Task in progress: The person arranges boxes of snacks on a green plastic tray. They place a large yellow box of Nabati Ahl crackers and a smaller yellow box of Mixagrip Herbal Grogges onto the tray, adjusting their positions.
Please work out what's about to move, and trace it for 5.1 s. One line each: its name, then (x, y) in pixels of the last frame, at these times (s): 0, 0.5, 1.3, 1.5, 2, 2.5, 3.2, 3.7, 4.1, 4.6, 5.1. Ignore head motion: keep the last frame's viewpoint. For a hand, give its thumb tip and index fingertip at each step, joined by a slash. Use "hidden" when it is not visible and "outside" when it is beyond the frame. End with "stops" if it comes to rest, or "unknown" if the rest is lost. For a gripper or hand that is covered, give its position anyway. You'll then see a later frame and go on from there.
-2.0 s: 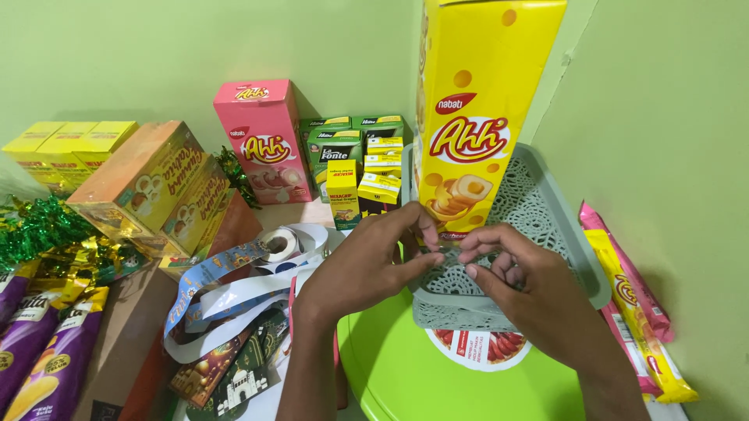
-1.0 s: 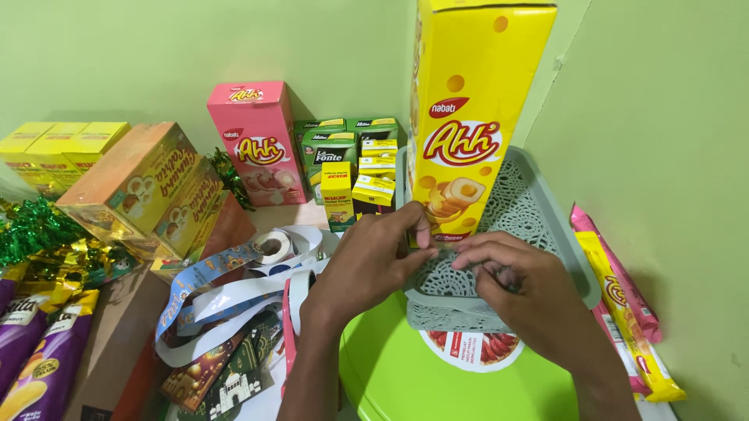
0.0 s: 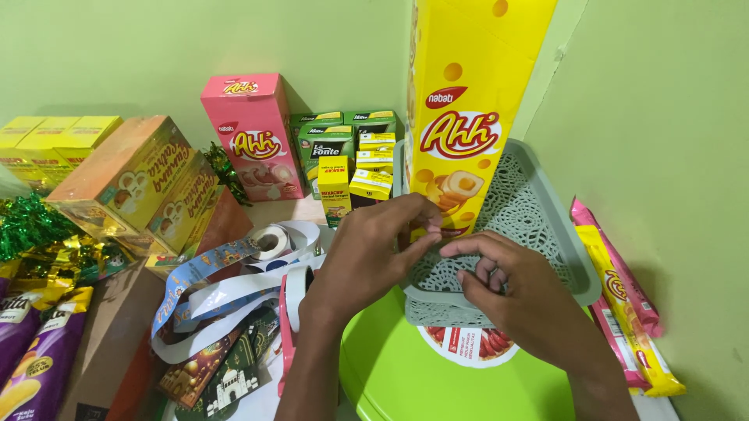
strip of clear tape: (442, 239) (447, 242) (452, 241) (451, 241) (449, 243) (439, 245) (432, 239) (417, 244) stops
left hand: (431, 244)/(431, 225) (426, 249)/(423, 235) (427, 249)/(424, 238) (434, 249)/(424, 240) (424, 249)/(419, 237) (425, 247)/(418, 238) (429, 227)/(421, 217) (398, 246)/(383, 250) (401, 252)/(385, 255) stops
right hand: (462, 287)/(444, 265) (472, 277)/(461, 263) (483, 268)/(474, 257) (482, 268)/(472, 257) (479, 267)/(472, 258) (462, 289)/(439, 264) (449, 301)/(437, 264) (451, 296)/(433, 256) (444, 301)/(427, 257) stops

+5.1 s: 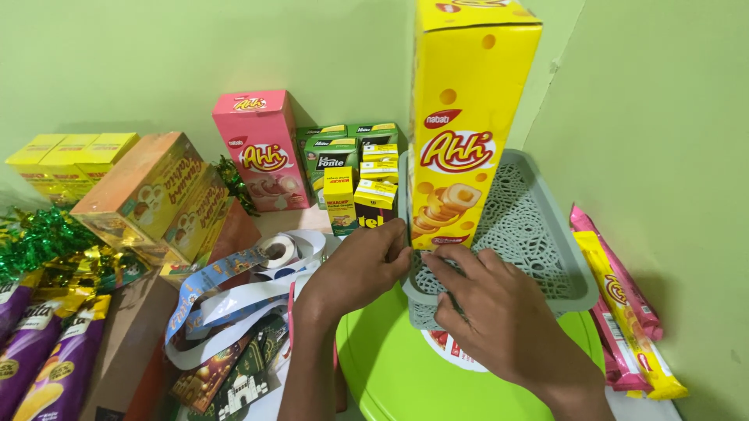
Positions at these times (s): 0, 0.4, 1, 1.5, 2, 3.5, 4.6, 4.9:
left hand: (404, 259)/(393, 259) (404, 259)/(393, 260) (403, 261)/(391, 261) (404, 275)/(410, 247) (411, 282)/(433, 257) (412, 289)/(426, 269) (410, 289)/(427, 266) (413, 289)/(433, 260)
right hand: (442, 302)/(431, 259) (444, 302)/(432, 257) (439, 303)/(432, 250) (481, 283)/(449, 249) (463, 298)/(439, 260) (465, 300)/(448, 269) (467, 293)/(448, 269) (464, 299)/(443, 266)

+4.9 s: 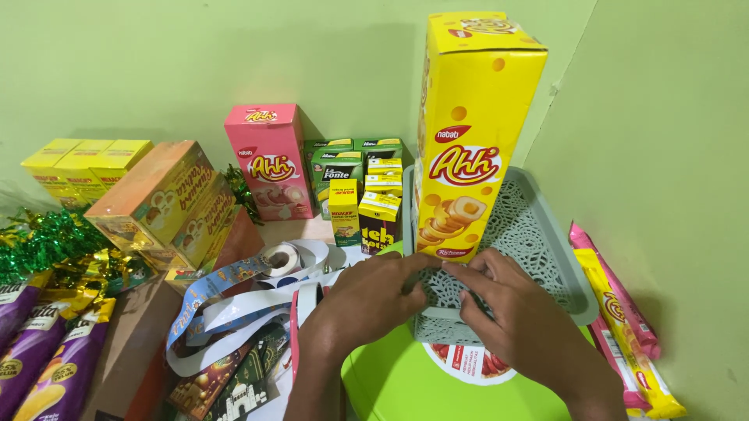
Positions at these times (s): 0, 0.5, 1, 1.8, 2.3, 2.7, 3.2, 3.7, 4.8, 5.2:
left hand: (414, 296)/(434, 268) (411, 295)/(431, 274) (412, 297)/(432, 274) (413, 295)/(426, 283) (408, 291)/(435, 274) (413, 286)/(398, 262) (435, 257)/(412, 230) (435, 252)/(416, 230) (437, 267)/(417, 242) (433, 272)/(409, 247)
right hand: (464, 306)/(443, 273) (466, 303)/(448, 267) (467, 304)/(448, 271) (465, 309)/(447, 284) (469, 306)/(440, 270) (465, 304)/(458, 280) (453, 250)/(495, 208) (452, 256)/(492, 211) (450, 265)/(490, 208) (460, 274)/(490, 225)

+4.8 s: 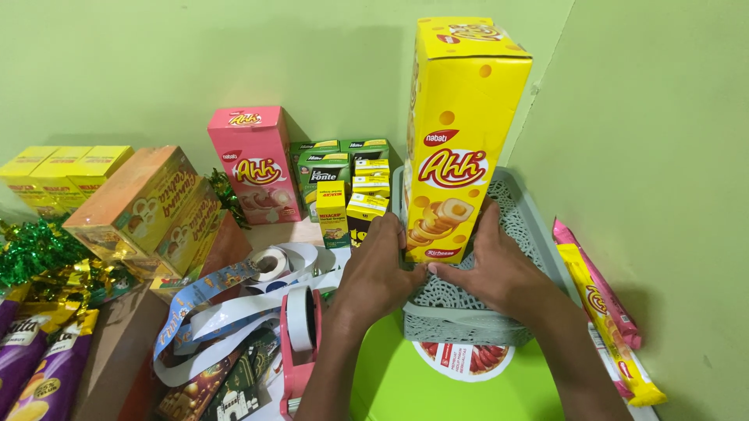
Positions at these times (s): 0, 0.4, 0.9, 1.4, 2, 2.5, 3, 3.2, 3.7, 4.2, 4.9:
left hand: (424, 271)/(404, 246) (420, 275)/(396, 251) (408, 298)/(407, 273) (402, 289)/(427, 269) (404, 294)/(417, 275) (404, 293)/(426, 273) (402, 292)/(420, 273) (401, 293)/(422, 270) (402, 295)/(408, 284) (401, 293)/(417, 271) (400, 290)/(407, 274)
right hand: (437, 268)/(475, 210) (447, 277)/(476, 227) (447, 288)/(432, 268) (445, 292)/(434, 275) (445, 302)/(437, 273) (443, 303)/(440, 271) (448, 297)/(436, 269) (445, 303)/(433, 266) (455, 308)/(431, 276) (449, 308)/(428, 279) (444, 307)/(437, 274)

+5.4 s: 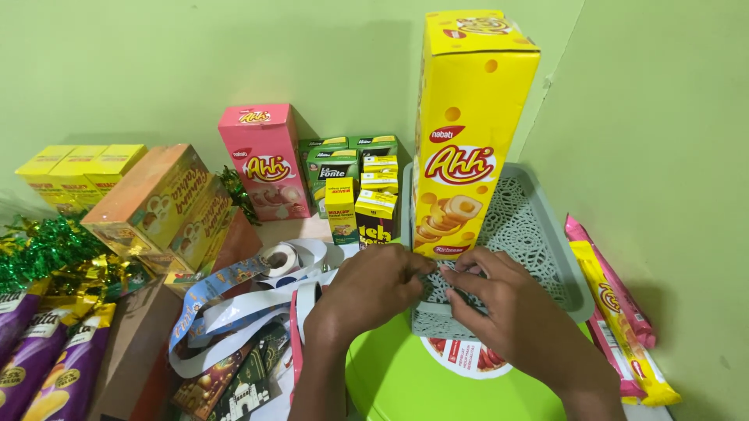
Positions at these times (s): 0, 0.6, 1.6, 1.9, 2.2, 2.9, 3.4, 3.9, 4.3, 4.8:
large yellow Nabati Ahh box: (466, 143) (466, 143) (471, 147) (474, 148) (475, 146) (448, 137) (504, 133) (492, 133) stops
gray-green lattice plastic tray: (496, 242) (496, 242) (500, 247) (501, 249) (502, 247) (478, 257) (499, 268) (484, 260) stops
left hand: (407, 289)/(430, 279) (410, 288)/(408, 286) (409, 297)/(423, 294) (392, 242)/(415, 193) (396, 245)/(404, 187) (429, 304)/(428, 312) (383, 255)/(393, 240) (435, 287)/(441, 272) (444, 299)/(449, 286) (441, 298)/(454, 279)
right hand: (453, 304)/(446, 282) (460, 305)/(440, 265) (517, 343)/(494, 298) (516, 342)/(495, 306) (515, 341)/(506, 324) (569, 282)/(543, 272) (483, 285)/(480, 252) (449, 294)/(463, 254) (462, 308)/(473, 259) (452, 340)/(471, 266)

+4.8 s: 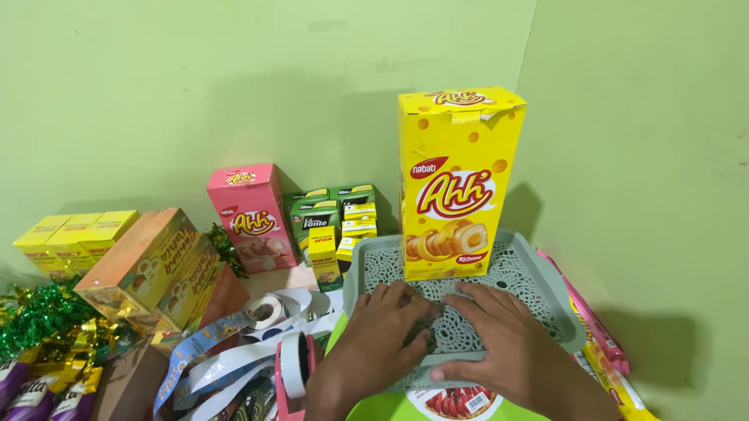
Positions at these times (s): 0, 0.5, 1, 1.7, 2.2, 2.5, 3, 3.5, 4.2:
left hand: (423, 336)/(433, 317) (401, 340)/(406, 316) (313, 420)/(312, 401) outside outside/(301, 413) outside/(306, 402) outside/(309, 406) stops
right hand: (438, 378)/(449, 303) (440, 368)/(435, 306) (363, 416)/(363, 412) outside outside/(336, 395) outside/(334, 388) outside/(339, 395) outside/(334, 395) outside/(335, 402)

